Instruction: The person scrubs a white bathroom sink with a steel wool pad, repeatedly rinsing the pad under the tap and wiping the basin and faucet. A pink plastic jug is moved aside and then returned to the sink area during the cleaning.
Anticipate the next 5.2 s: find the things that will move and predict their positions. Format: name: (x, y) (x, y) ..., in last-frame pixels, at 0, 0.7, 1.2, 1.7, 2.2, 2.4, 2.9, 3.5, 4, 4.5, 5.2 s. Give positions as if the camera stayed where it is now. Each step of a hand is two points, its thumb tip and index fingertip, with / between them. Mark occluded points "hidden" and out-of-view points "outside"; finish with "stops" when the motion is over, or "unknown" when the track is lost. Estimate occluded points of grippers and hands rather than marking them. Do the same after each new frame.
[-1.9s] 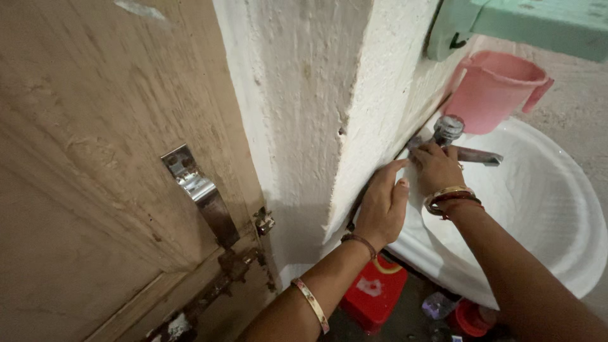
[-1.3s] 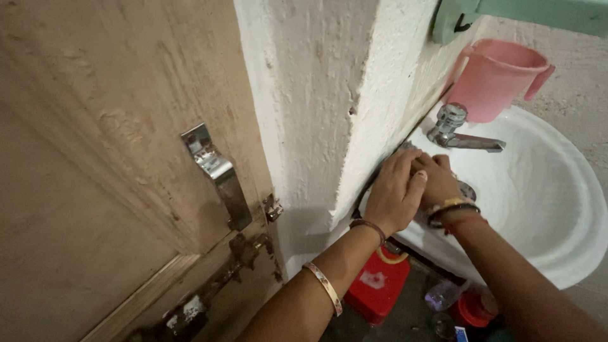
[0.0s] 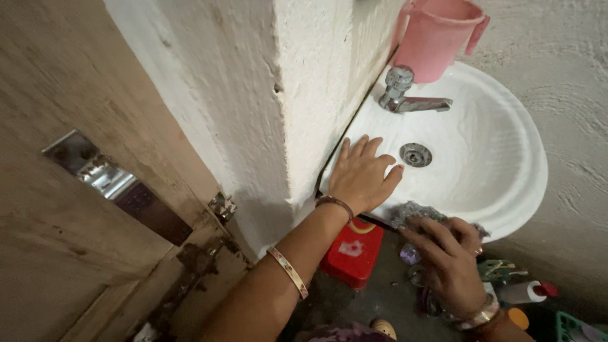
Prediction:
grey steel wool pad: (418, 216) (399, 209) (417, 212) (441, 207) (449, 204) (479, 194) (477, 167) (426, 196) (450, 158) (420, 200) (413, 164)
left hand: (399, 170)/(391, 162) (407, 164)/(401, 159) (406, 169)/(394, 173) (405, 172)/(393, 178) (400, 180)/(385, 184) (401, 187)/(383, 185) (398, 184)/(385, 177) (391, 180)/(389, 144) (396, 180)/(392, 144) stops
right hand: (427, 256)/(409, 232) (357, 236)/(344, 215) (454, 245)/(410, 225) (423, 240)/(438, 199) (440, 230)/(441, 210) (493, 210)/(481, 204) (487, 192)/(488, 190) (425, 203)/(420, 198) (449, 170)/(448, 159) (404, 191)/(396, 181) (424, 173)/(419, 160)

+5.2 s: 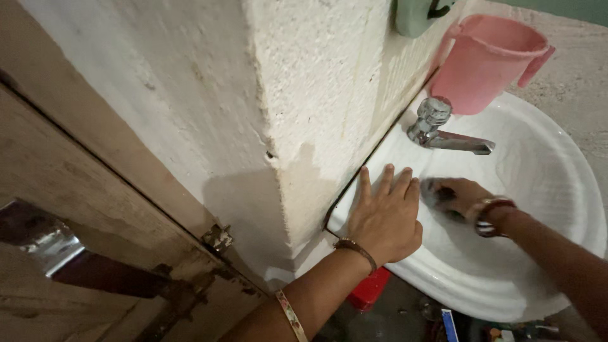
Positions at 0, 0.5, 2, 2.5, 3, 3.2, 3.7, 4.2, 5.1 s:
grey steel wool pad: (435, 195) (441, 190) (395, 136) (397, 140) (397, 148) (396, 151) (418, 255) (534, 248) (450, 192)
left hand: (412, 222)/(411, 178) (407, 222)/(410, 180) (415, 205)/(401, 155) (414, 205)/(400, 153) (416, 197)/(401, 153) (418, 195)/(402, 153) (427, 209)/(413, 174) (433, 229)/(420, 189) (431, 194)/(433, 154)
right hand: (445, 207)/(442, 191) (453, 199)/(439, 186) (396, 156)/(392, 134) (397, 156)/(394, 143) (390, 194)/(386, 173) (386, 183)/(386, 163) (420, 262)/(407, 239) (529, 264)/(507, 252) (453, 195)/(444, 188)

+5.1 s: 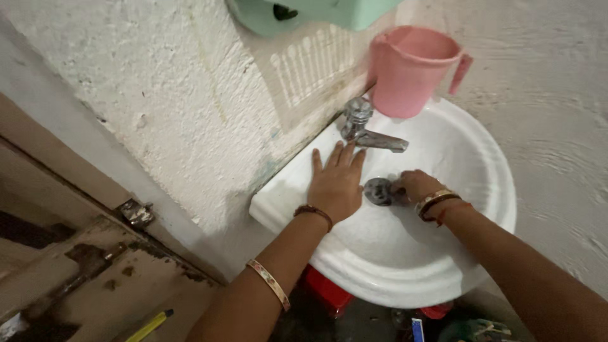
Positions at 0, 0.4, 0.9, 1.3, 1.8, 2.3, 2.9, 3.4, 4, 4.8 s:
grey steel wool pad: (397, 193) (386, 179) (377, 177) (396, 168) (396, 167) (397, 167) (379, 183) (414, 206) (390, 212) (397, 171)
right hand: (399, 196)/(392, 189) (388, 194)/(381, 195) (374, 186)/(385, 179) (391, 192)/(379, 185) (382, 193)/(390, 185) (388, 189)/(377, 185) (376, 187)/(386, 185) (410, 207)/(407, 206) (385, 211)/(381, 207) (393, 186)/(382, 188)

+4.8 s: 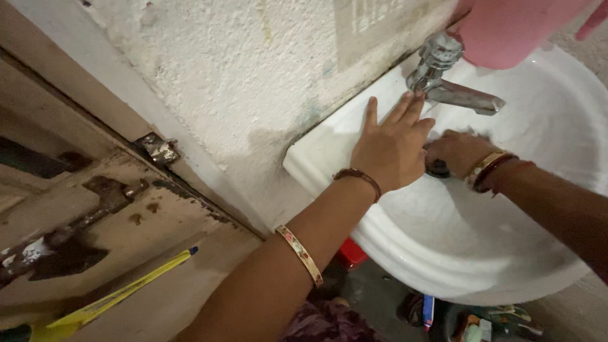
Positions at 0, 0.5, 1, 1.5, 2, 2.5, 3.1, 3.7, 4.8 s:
grey steel wool pad: (454, 141) (426, 151) (462, 132) (430, 157) (427, 185) (408, 145) (407, 155) (398, 169) (467, 180)
left hand: (418, 151)/(428, 122) (420, 152)/(426, 124) (420, 152)/(426, 125) (421, 150)/(427, 119) (418, 143)/(428, 115) (390, 131)/(422, 103) (396, 131)/(424, 109) (399, 131)/(423, 109) (408, 137)/(426, 112)
right hand: (446, 158)/(431, 159) (428, 160)/(437, 162) (437, 167)/(426, 162) (426, 153)/(430, 153) (418, 175)/(415, 163) (409, 137)/(413, 133) (414, 134)/(416, 133) (391, 155)/(396, 148) (461, 184)/(456, 177)

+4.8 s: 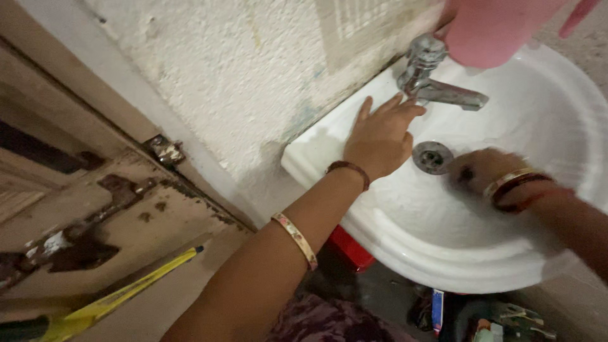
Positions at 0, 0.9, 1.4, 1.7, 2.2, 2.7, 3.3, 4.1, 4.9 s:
grey steel wool pad: (465, 179) (434, 163) (442, 165) (446, 166) (438, 207) (467, 152) hidden hidden hidden
left hand: (403, 136)/(420, 111) (408, 138)/(420, 109) (407, 144)/(420, 122) (407, 161)/(420, 133) (405, 191)/(420, 150) (406, 186)/(426, 158) (407, 181)/(422, 148) (406, 179)/(422, 142) (403, 175)/(412, 135)
right hand: (460, 182)/(455, 175) (433, 172)/(431, 166) (427, 172)/(431, 165) (423, 182)/(429, 171) (432, 209)/(434, 206) (421, 165)/(427, 153) (429, 174)/(434, 157) (437, 177)/(440, 170) (420, 173)/(427, 164)

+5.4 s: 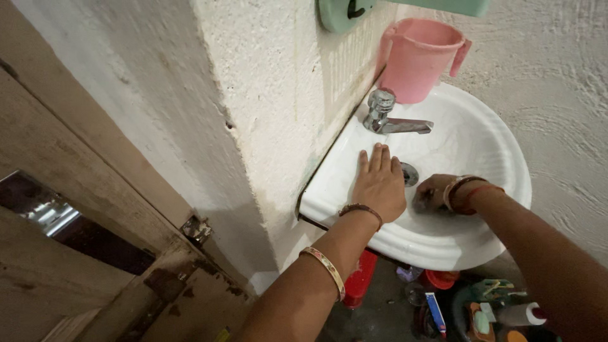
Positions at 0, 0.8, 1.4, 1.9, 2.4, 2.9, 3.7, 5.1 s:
grey steel wool pad: (425, 200) (427, 186) (418, 207) (428, 170) (419, 195) (443, 111) (480, 125) (459, 229)
right hand: (431, 208)/(421, 200) (422, 208)/(418, 180) (423, 214)/(406, 196) (423, 189)/(420, 164) (439, 217)/(416, 204) (459, 128)/(435, 118) (481, 143)/(476, 121) (465, 239)/(461, 241)

